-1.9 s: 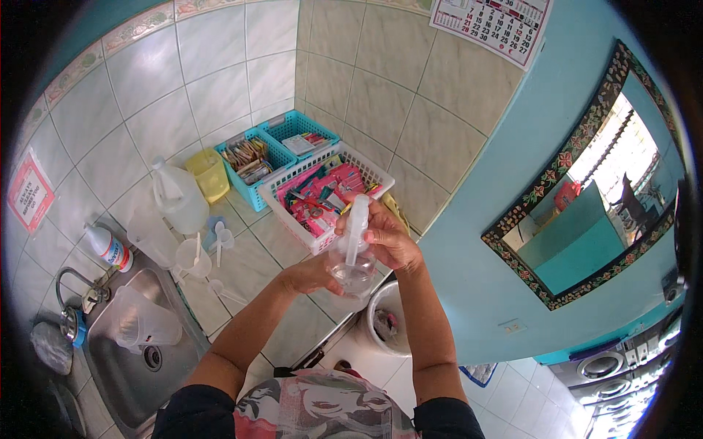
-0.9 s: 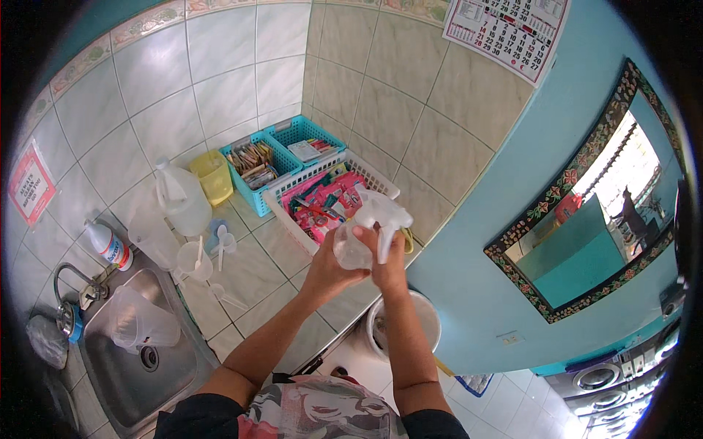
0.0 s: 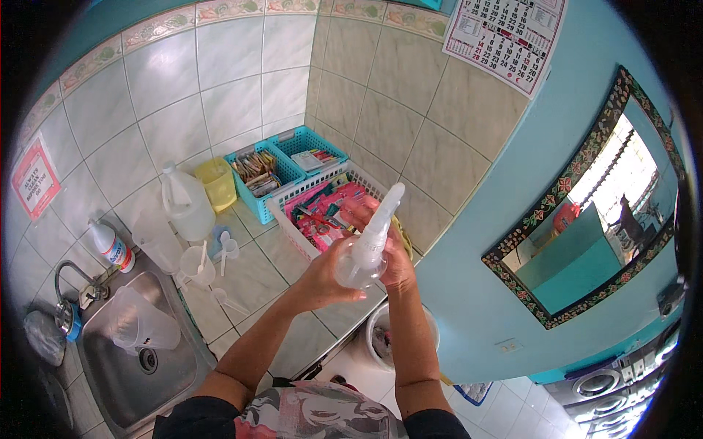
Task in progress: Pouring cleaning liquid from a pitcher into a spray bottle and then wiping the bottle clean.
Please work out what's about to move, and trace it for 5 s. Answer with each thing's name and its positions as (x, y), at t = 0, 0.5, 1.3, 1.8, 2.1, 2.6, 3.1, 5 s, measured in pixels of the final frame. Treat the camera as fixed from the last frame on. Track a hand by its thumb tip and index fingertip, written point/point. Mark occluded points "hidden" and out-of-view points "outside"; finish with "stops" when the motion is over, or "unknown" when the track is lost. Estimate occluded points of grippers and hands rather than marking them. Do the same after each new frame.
clear spray bottle with white trigger: (366, 255) (350, 235) (359, 259) (357, 255) (353, 255) (353, 243) (349, 259) hidden
left hand: (364, 297)/(359, 239) (353, 269)/(332, 226) (337, 294)/(380, 261) (331, 293)/(379, 263) (322, 286)/(378, 262) (346, 280)/(371, 243) (320, 283)/(379, 264) (309, 299)/(307, 254)
right hand: (390, 237)/(365, 201) (351, 229)/(369, 216) (381, 223)/(369, 183) (379, 217)/(369, 178) (375, 217)/(365, 176) (373, 215)/(371, 176) (374, 226)/(359, 181) (263, 272)/(270, 259)

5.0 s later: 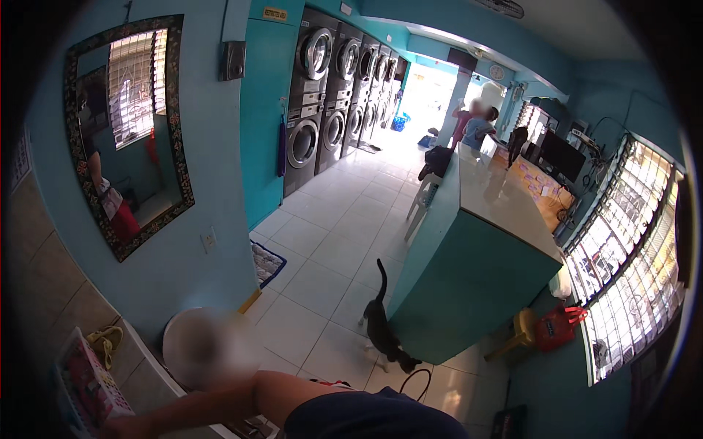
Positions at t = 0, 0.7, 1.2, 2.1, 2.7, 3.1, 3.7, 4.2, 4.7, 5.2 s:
clear spray bottle with white trigger: hidden (93, 434) outside (138, 431) stops
yellow cloth: (105, 342) (105, 342) (105, 342) (119, 353) (155, 352) (144, 367) (160, 373) (185, 398) (163, 371) (161, 385)
left hand: (146, 426)/(114, 422) (142, 428)/(117, 414) outside outside (143, 365)/(135, 363) (132, 375)/(132, 352) (195, 353)/(160, 346) (148, 364)/(138, 363) (141, 370)/(146, 364) (161, 404)/(143, 402)
right hand: outside outside (149, 399)/(151, 403) (103, 341)/(100, 337) (121, 325)/(121, 329) (133, 349)/(116, 329) (141, 351)/(138, 362) (159, 368)/(155, 373) (157, 369)/(153, 375) (166, 394)/(155, 390)

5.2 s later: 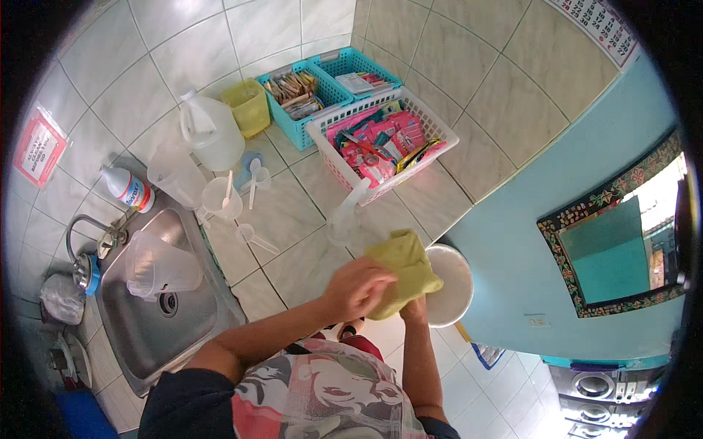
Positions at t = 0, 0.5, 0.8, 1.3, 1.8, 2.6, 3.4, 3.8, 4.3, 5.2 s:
clear spray bottle with white trigger: (344, 222) (343, 218) (345, 233) (348, 234) (347, 228) hidden (352, 226) (352, 232) (350, 237) (348, 224)
yellow cloth: (402, 271) (367, 237) (362, 243) (354, 250) hidden hidden (361, 240) (359, 240) (359, 262) (366, 245)
left hand: (380, 285)/(384, 262) (349, 248)/(344, 203) (348, 256)/(354, 221) (349, 251)/(343, 221) (350, 250)/(343, 215) (314, 291)/(311, 271) (334, 227)/(345, 212) (331, 234)/(342, 223) (317, 274)/(320, 249) (356, 239)/(347, 211)
right hand: (391, 281)/(396, 260) (345, 249)/(356, 224) (340, 263)/(349, 234) (327, 261)/(345, 240) unknown

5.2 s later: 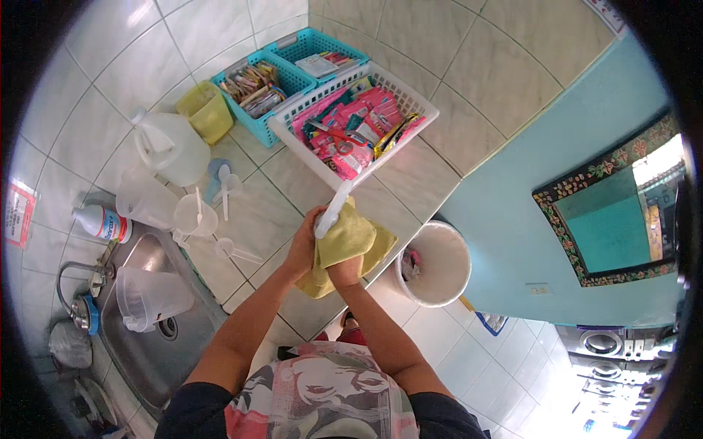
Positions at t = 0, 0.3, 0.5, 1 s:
clear spray bottle with white trigger: (327, 223) (280, 214) (257, 237) (349, 302)
yellow cloth: (349, 244) (357, 233) (427, 163) (447, 173)
left hand: (339, 236)/(325, 206) (305, 241)/(281, 208) (281, 263)/(254, 231) (343, 326)/(347, 289)
right hand: (319, 240)/(336, 218) (375, 206)/(380, 197) (417, 147)/(418, 146) (396, 348)/(400, 342)

